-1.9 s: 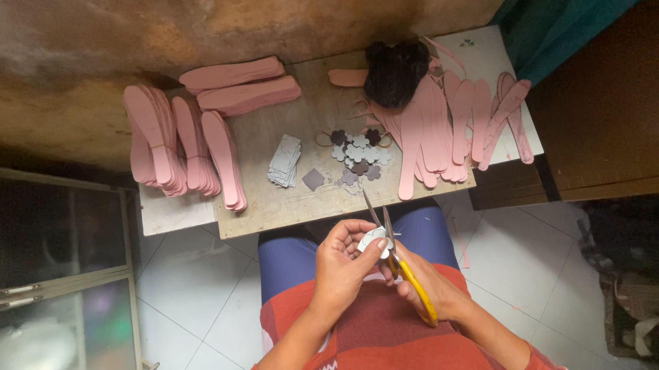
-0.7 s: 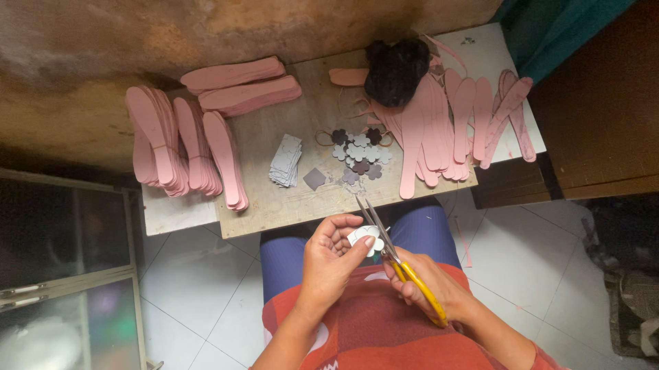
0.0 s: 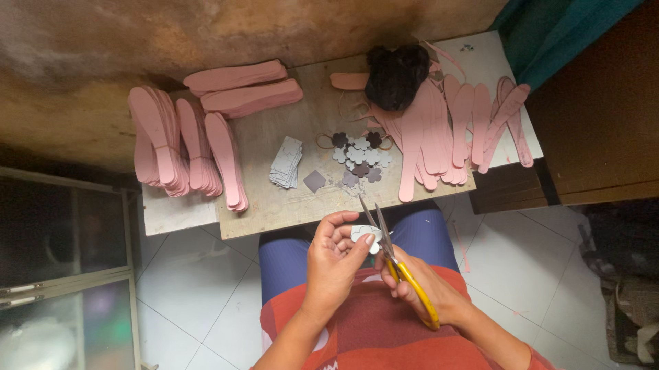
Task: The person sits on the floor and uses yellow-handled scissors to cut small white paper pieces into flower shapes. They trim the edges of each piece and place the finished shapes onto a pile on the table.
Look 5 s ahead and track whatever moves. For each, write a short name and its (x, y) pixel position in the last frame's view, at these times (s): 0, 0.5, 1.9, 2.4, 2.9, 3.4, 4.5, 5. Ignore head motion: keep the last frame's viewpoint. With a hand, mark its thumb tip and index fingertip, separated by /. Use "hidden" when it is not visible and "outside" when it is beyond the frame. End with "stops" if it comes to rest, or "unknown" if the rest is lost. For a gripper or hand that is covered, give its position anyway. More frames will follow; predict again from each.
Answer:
left hand: (369, 238)/(356, 216) (361, 237)/(344, 206) (360, 234)/(335, 200) (364, 237)/(341, 201) (361, 236)/(334, 196) (362, 239)/(338, 199) (379, 239)/(379, 243) (374, 233)/(372, 227)
right hand: (401, 289)/(377, 267) (402, 289)/(392, 281) (400, 291)/(394, 279) (402, 295)/(390, 276) (404, 295)/(398, 283) (404, 294)/(396, 281) (407, 287)/(368, 238) (399, 279)/(370, 252)

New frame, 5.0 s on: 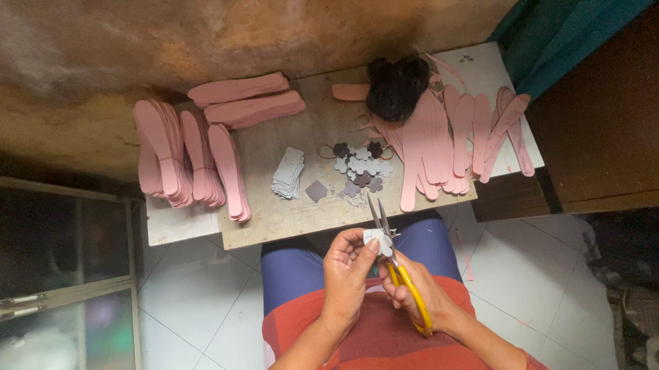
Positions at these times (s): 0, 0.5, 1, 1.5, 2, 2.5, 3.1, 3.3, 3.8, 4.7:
yellow-handled scissors: (395, 265) (396, 267) (394, 271) (393, 271) (394, 275) (395, 281) (396, 282) (392, 275) (391, 258) (390, 263)
white paper flower piece: (378, 242) (377, 247) (370, 247) (368, 249) (359, 248) (361, 255) (360, 256) (361, 247) (368, 226) (362, 227)
left hand: (376, 243)/(373, 237) (375, 247)/(367, 227) (367, 245)/(352, 217) (369, 247)/(348, 216) (361, 248)/(340, 213) (364, 253)/(348, 219) (362, 256)/(348, 218) (359, 242)/(342, 207) (373, 230)/(354, 204) (363, 233)/(340, 204)
right hand: (402, 290)/(372, 262) (407, 295)/(373, 252) (403, 294)/(385, 285) (405, 297)/(375, 276) (406, 301)/(392, 293) (403, 309)/(388, 294) (404, 306)/(398, 299) (405, 301)/(394, 294) (396, 276)/(373, 265) (403, 289)/(386, 281)

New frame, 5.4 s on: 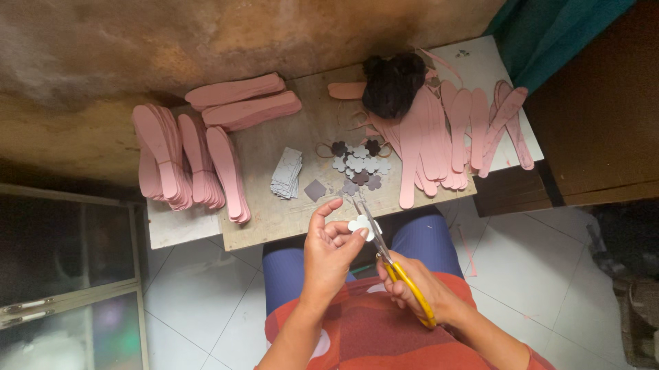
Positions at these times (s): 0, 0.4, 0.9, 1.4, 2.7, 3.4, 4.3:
yellow-handled scissors: (389, 262) (390, 265) (392, 265) (394, 262) (397, 264) (397, 268) (397, 276)
white paper flower piece: (362, 228) (365, 235) (364, 235) (380, 240) (379, 249) (369, 247) (359, 253)
left hand: (363, 232)/(341, 202) (366, 239)/(348, 210) (363, 236)/(343, 204) (375, 237)/(371, 230) (378, 245)/(375, 234) (369, 243)/(363, 229) (360, 249)/(346, 221)
right hand: (400, 288)/(385, 278) (392, 292)/(381, 272) (394, 292)/(385, 275) (413, 286)/(367, 264) (410, 298)/(371, 242) (406, 297)/(383, 274) (405, 306)/(403, 290)

